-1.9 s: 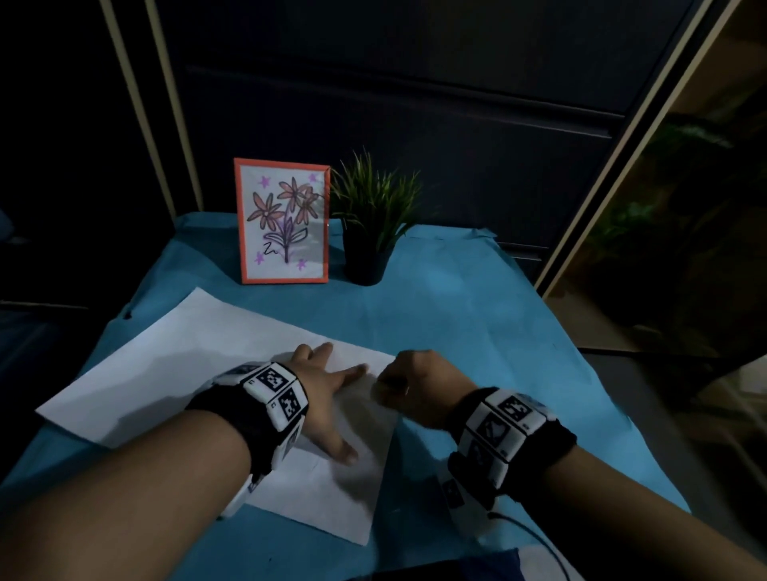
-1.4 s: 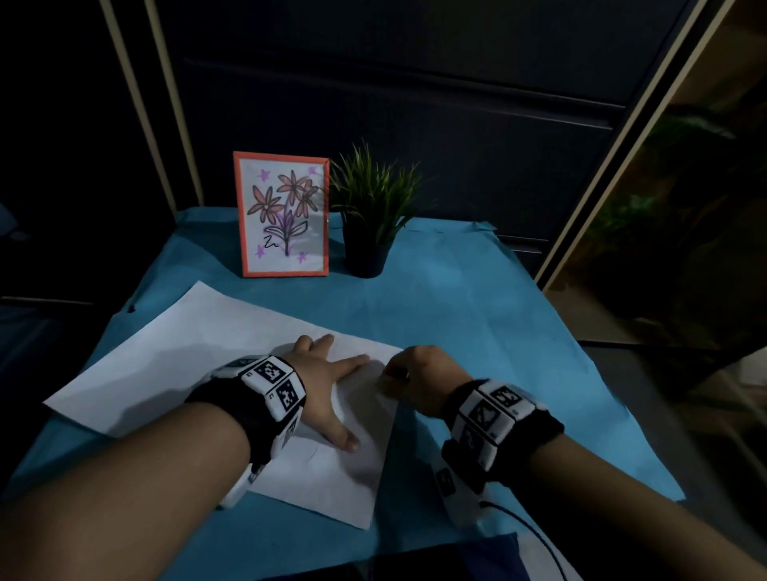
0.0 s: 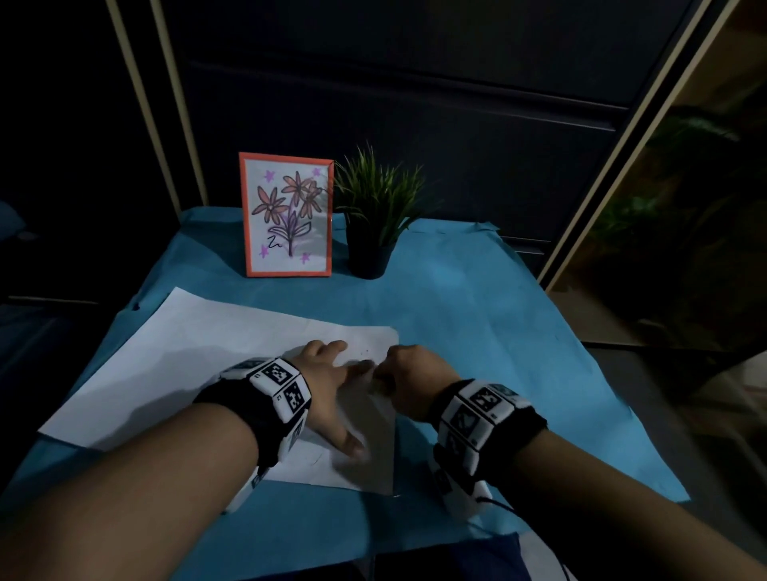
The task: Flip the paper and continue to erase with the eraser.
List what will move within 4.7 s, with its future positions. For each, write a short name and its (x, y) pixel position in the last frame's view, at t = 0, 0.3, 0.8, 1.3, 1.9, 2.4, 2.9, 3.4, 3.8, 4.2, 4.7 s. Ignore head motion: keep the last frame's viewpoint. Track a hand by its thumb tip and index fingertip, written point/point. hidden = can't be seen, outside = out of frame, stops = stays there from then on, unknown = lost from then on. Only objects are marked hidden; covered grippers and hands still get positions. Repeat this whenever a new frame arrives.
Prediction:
left hand: (360, 451)/(368, 357) (357, 451)/(368, 359) (359, 452)/(371, 357) (356, 451)/(359, 360) (354, 454)/(357, 360) (356, 457)/(364, 362) (355, 458)/(362, 361) (353, 457)/(362, 362) (346, 468)/(356, 362) stops
right hand: (379, 386)/(373, 381) (375, 378)/(372, 373) (373, 393)/(365, 390) (372, 387)/(374, 386) (377, 418)/(372, 414) (375, 403)/(369, 401) (370, 401)/(365, 397) (375, 408)/(368, 403) (366, 398)/(358, 397) (366, 402)/(357, 400) (360, 424)/(352, 425)

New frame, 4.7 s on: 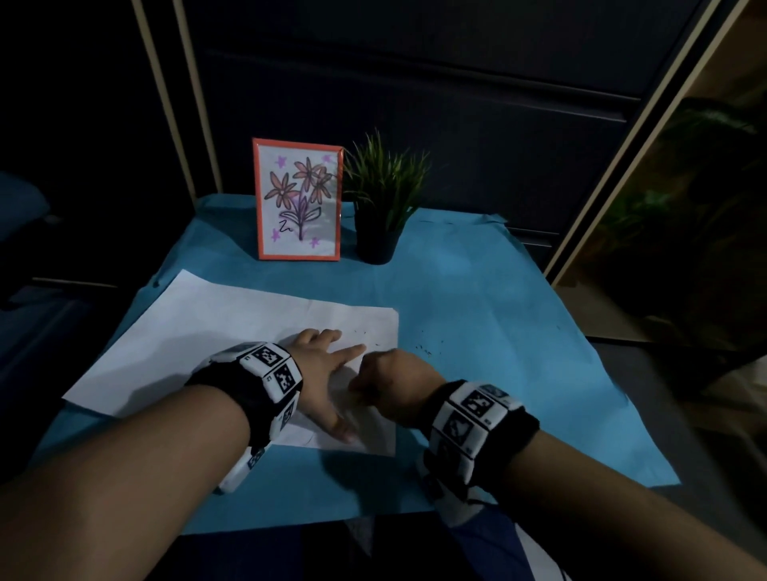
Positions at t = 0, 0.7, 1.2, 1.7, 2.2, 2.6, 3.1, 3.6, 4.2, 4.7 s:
white sheet of paper: (238, 341) (245, 327) stops
left hand: (349, 437)/(362, 341) (345, 419)/(356, 335) (342, 423)/(358, 335) (338, 430)/(357, 334) (357, 421)/(369, 340) (355, 424)/(368, 338) (357, 423)/(368, 336) (336, 421)/(353, 333) stops
right hand: (363, 396)/(356, 397) (365, 377)/(353, 382) (352, 405)/(352, 404) (361, 410)/(356, 408) (374, 366)/(371, 361) (379, 374)/(369, 370) (378, 376)/(369, 374) (355, 358)/(349, 358) (356, 374)/(345, 376) (368, 402)/(356, 401)

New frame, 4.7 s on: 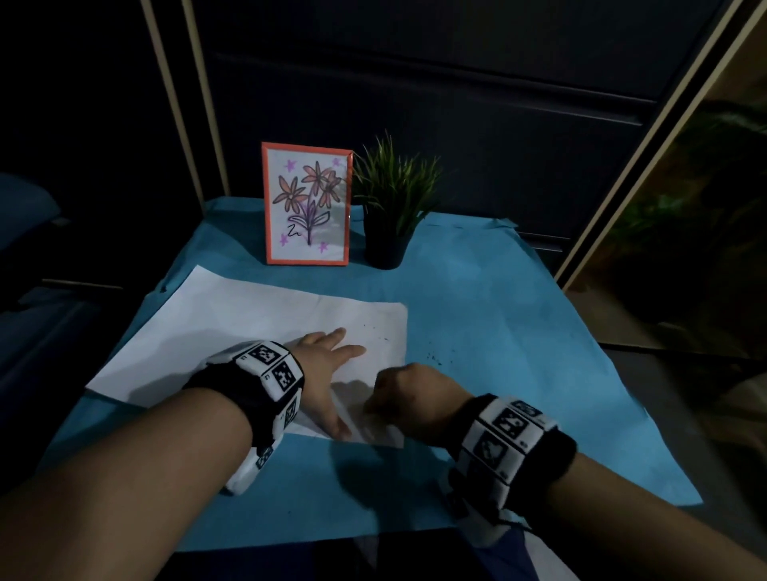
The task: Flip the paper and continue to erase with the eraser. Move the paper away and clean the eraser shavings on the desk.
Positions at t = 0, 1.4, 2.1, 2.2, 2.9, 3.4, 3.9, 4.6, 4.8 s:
white sheet of paper: (254, 338) (296, 262) (317, 305) (312, 299) (285, 303) (281, 391) (276, 395) (274, 369) (273, 368)
small white eraser: hidden (394, 352) (427, 291) (418, 286) (408, 286) (387, 362) (390, 357) hidden hidden
left hand: (345, 436)/(364, 341) (191, 245)/(194, 245) (161, 298)/(177, 269) (160, 308)/(172, 286) (159, 314)/(174, 301) (181, 410)/(148, 341) (294, 346)/(296, 309) (354, 412)/(363, 348) (355, 413)/(364, 349)
right hand: (378, 414)/(365, 412) (391, 356)/(395, 350) (426, 288)/(427, 289) (415, 280)/(416, 285) (403, 282)/(407, 284) (378, 363)/(381, 366) (382, 352)/(388, 354) (407, 367)/(412, 367) (413, 376)/(420, 371)

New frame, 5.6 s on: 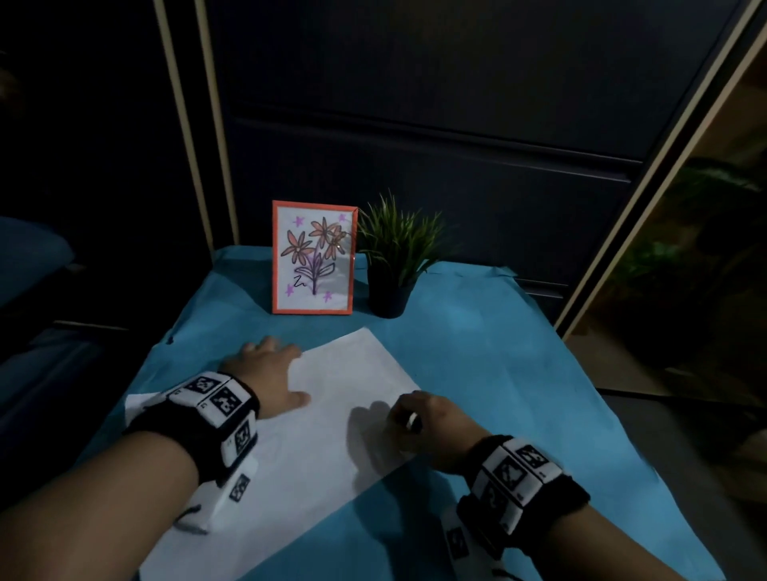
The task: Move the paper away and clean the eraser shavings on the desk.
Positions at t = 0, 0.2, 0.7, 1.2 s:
white sheet of paper: (282, 449) (281, 444) (308, 366) (263, 357)
small white eraser: (397, 423) (401, 407) (411, 396) (387, 387)
left hand: (314, 399)/(302, 348) (290, 420)/(258, 358) (262, 309)/(261, 310) (191, 278)/(211, 298)
right hand: (392, 429)/(391, 422) (399, 406)/(397, 406) (409, 395)/(418, 395) (380, 379)/(389, 382)

